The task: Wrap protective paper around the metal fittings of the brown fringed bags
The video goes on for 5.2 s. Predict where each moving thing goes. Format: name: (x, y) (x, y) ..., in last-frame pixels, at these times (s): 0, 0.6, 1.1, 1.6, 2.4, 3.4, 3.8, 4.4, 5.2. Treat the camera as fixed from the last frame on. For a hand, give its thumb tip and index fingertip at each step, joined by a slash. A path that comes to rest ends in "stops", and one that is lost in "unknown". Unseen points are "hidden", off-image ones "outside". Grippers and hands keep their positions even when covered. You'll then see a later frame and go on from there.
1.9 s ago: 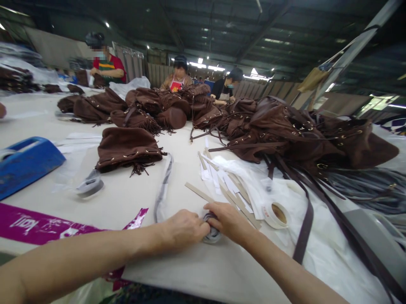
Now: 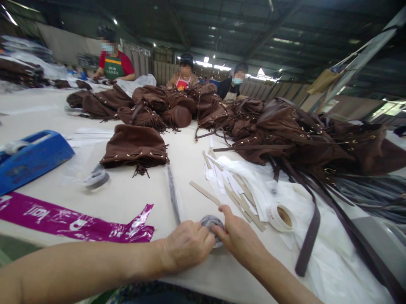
brown fringed drawstring bag: (135, 146) (135, 146) (135, 146) (134, 152) (137, 157) (140, 162) (141, 162) (144, 165) (139, 161)
coiled paper-wrapped bag strap: (213, 231) (212, 231) (206, 223) (202, 216) (196, 210) (190, 203) (189, 214) (186, 211) (190, 197)
left hand: (208, 242)/(206, 244) (200, 235)/(200, 232) (200, 231)/(202, 230) (199, 230)/(199, 232) (194, 226)/(192, 230) (188, 219)/(188, 222) (178, 220)/(182, 215) (180, 224)/(184, 222) (183, 205)/(183, 205)
right hand: (217, 227)/(217, 216) (216, 222)/(216, 224) (214, 218)/(213, 218) (207, 213)/(209, 213) (201, 208)/(203, 210) (197, 204)/(197, 205) (192, 205)/(192, 208) (192, 204)/(191, 207) (204, 195)/(199, 194)

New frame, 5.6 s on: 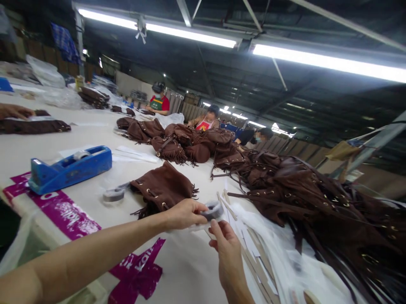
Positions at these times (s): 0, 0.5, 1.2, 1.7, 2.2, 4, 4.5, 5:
coiled paper-wrapped bag strap: (213, 211) (212, 204) (212, 209) (216, 216) (204, 221) (129, 295) (135, 281) (147, 269)
left hand: (208, 224)/(209, 227) (208, 214)/(202, 217) (209, 218)/(205, 221) (214, 226)/(204, 226) (204, 212)/(196, 216) outside/(130, 301) (126, 277)/(140, 266) (137, 271)/(143, 266)
right hand: (213, 221)/(209, 220) (212, 208)/(209, 208) (211, 212)/(208, 208) (213, 218)/(211, 221) (217, 222)/(217, 204) outside/(155, 272) outside/(157, 268) (263, 276)/(261, 275)

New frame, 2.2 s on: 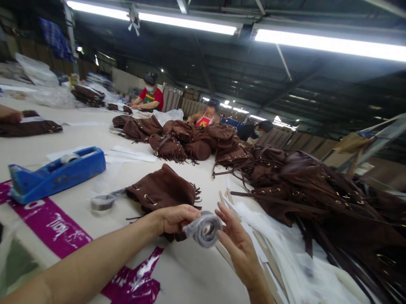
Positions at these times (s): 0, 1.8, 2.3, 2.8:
coiled paper-wrapped bag strap: (206, 230) outside outside (140, 290)
left hand: (205, 220)/(196, 223) outside outside/(133, 285) (127, 296)/(136, 283)
right hand: (219, 230)/(219, 209) outside/(150, 291) outside/(151, 289) (272, 286)/(270, 284)

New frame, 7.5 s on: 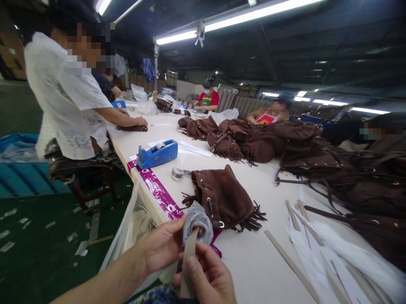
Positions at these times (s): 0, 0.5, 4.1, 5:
coiled paper-wrapped bag strap: (198, 227) (201, 229) (204, 234) (210, 225)
tan paper strip: (188, 262) (189, 255) (200, 220) (216, 227)
left hand: (191, 215)/(198, 226) (194, 218)/(201, 231) (198, 246)/(202, 226) (207, 240)/(213, 231)
right hand: (190, 258)/(187, 243) (194, 257)/(195, 246) unknown

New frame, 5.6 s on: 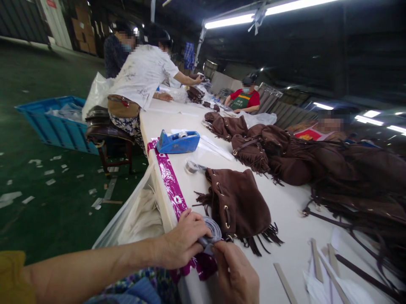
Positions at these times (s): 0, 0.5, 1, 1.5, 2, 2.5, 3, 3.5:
coiled paper-wrapped bag strap: (210, 233) (212, 233) (213, 233) (211, 235) (212, 238) (220, 239) (218, 242) (216, 241)
tan paper strip: (214, 243) (214, 235) (208, 244) (211, 248) (211, 249) (223, 239) (217, 250) (213, 249)
left hand: (202, 248)/(212, 246) (206, 250)/(210, 247) (205, 252)/(212, 251) (204, 248)/(208, 252) (209, 256)/(213, 250) (215, 244)/(221, 242) (208, 252)/(215, 253) (203, 253)/(212, 254)
right hand: (217, 252)/(211, 250) (215, 244)/(212, 248) (216, 256)/(206, 246) (211, 256)/(212, 244) (219, 253)/(212, 255) (229, 243)/(224, 248) (224, 256)/(217, 263) (224, 258)/(215, 261)

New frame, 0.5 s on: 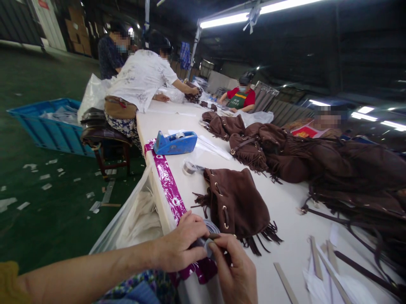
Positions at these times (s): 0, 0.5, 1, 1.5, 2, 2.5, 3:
coiled paper-wrapped bag strap: (210, 236) (211, 235) (209, 237) (211, 240) (218, 241) (217, 244) (215, 243)
tan paper strip: (213, 237) (207, 247) (209, 250) (210, 252) (221, 241) (215, 253) (211, 252)
left hand: (204, 253)/(209, 250) (204, 254)/(211, 254) (203, 251)/(207, 254) (207, 259)/(212, 252) (213, 247)/(219, 245) (207, 254)/(213, 256) (202, 256)/(211, 257)
right hand: (214, 247)/(211, 251) (214, 258)/(204, 249) (210, 259)/(211, 246) (218, 256)/(211, 258) (227, 245)/(222, 250) (222, 259)/(215, 266) (223, 260)/(214, 264)

